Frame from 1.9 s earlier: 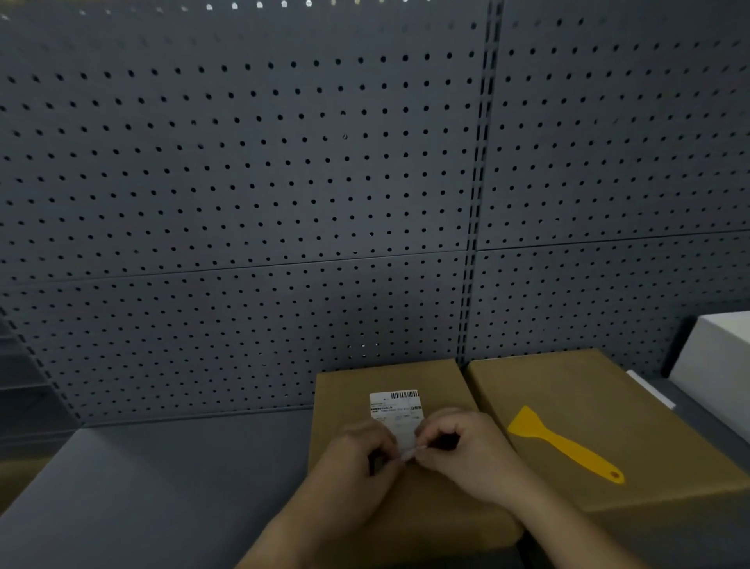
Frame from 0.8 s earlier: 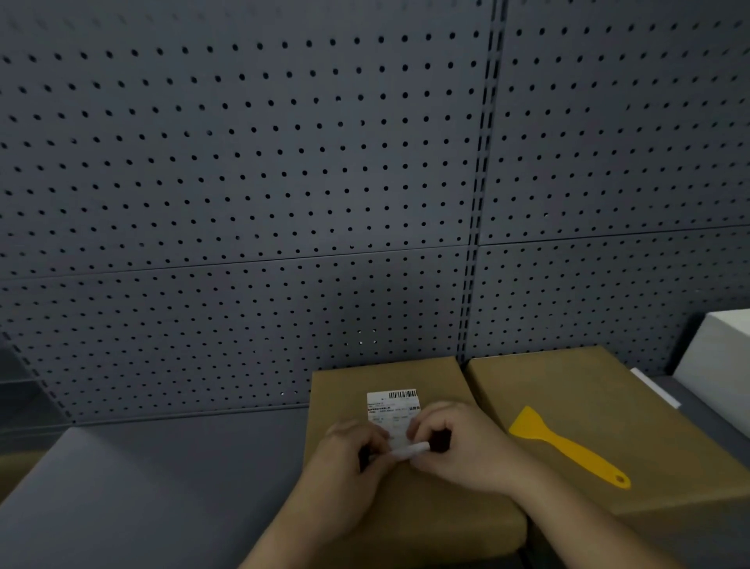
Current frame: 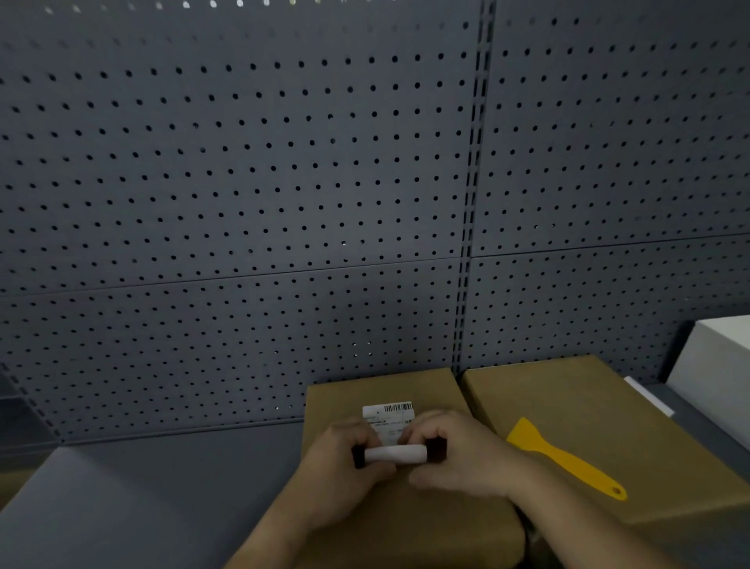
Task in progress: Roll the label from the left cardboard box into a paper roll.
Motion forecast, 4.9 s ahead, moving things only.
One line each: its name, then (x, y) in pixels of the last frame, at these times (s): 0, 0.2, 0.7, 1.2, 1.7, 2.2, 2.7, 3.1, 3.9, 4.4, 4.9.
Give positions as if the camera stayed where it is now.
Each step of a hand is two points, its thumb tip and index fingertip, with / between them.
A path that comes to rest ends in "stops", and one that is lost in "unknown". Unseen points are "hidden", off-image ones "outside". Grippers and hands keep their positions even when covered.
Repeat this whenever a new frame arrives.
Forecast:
white barcode label: (390, 436) (391, 435) (392, 432) (391, 432) (390, 429) (390, 426) (391, 425) (386, 417) (386, 409) stops
left hand: (393, 464)/(377, 464) (394, 460)/(378, 459) (395, 453)/(388, 449) (390, 455)/(386, 441) (390, 454)/(389, 435) (385, 435)/(390, 417) (386, 456)/(384, 432) (382, 431)/(386, 407) (379, 423)/(378, 406) (392, 419)/(377, 419) (384, 425)/(380, 402)
right hand: (408, 476)/(407, 461) (405, 464)/(410, 467) (404, 465)/(405, 455) (405, 444)/(405, 445) (408, 440)/(420, 457) (406, 450)/(404, 443) (406, 432)/(424, 440) (400, 435)/(401, 432) (404, 428)/(424, 435) (401, 416)/(416, 429) (402, 414)/(422, 423)

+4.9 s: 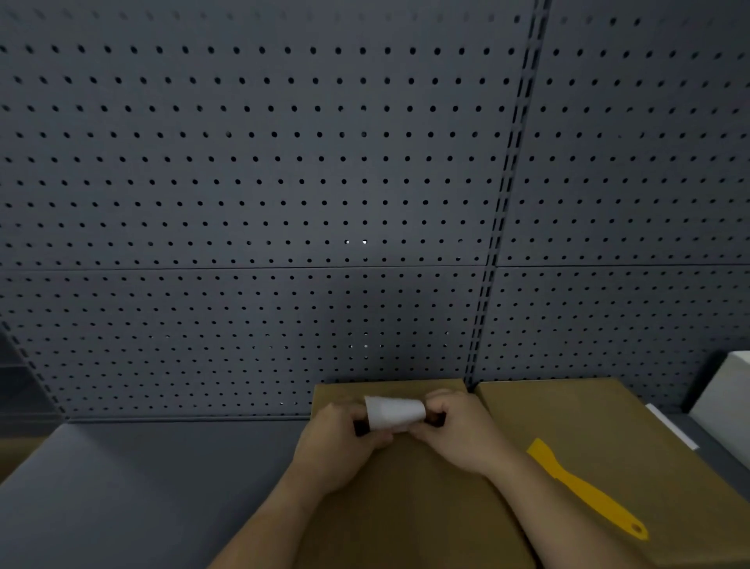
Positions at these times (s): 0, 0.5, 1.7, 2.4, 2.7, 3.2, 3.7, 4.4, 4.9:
white barcode label: (395, 412) (398, 406) (395, 403) (397, 401) (397, 400) (396, 398) stops
left hand: (392, 434)/(389, 409) (386, 416)/(379, 425) (381, 418)/(377, 413) (380, 420)/(378, 406) (376, 407)/(374, 414) (376, 406)/(373, 421) (375, 405)/(373, 419) (375, 402)/(372, 413) (373, 402)/(371, 409)
right hand: (411, 424)/(432, 434) (414, 423)/(427, 429) (412, 410)/(425, 422) (412, 410)/(426, 425) (412, 413)/(425, 425) (415, 408)/(422, 421) (416, 406)/(420, 418) stops

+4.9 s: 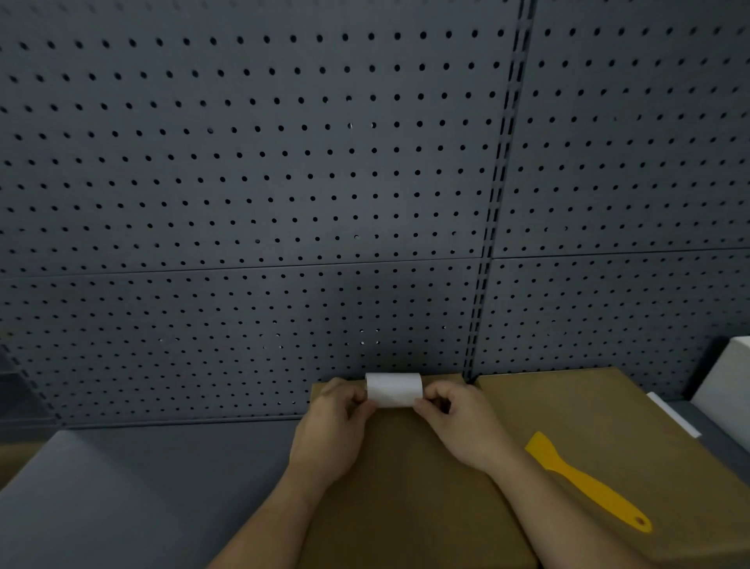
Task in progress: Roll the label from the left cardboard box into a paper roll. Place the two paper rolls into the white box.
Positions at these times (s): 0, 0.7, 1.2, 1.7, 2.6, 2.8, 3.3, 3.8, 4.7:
white barcode label: (394, 389) (387, 399) (383, 396) (438, 445) outside outside outside outside outside
white paper roll: (674, 415) (674, 415) (674, 415) (674, 415) (674, 415) (674, 415) hidden hidden outside
left hand: (370, 399)/(368, 407) (361, 396)/(372, 401) (357, 390)/(370, 398) (418, 414)/(431, 428) (729, 418)/(719, 386) (747, 431)/(695, 372) (712, 438)/(682, 392) (721, 428)/(689, 376) outside
right hand: (416, 399)/(417, 411) (407, 415)/(419, 425) (413, 420)/(414, 395) (439, 490)/(448, 381) outside outside outside outside outside

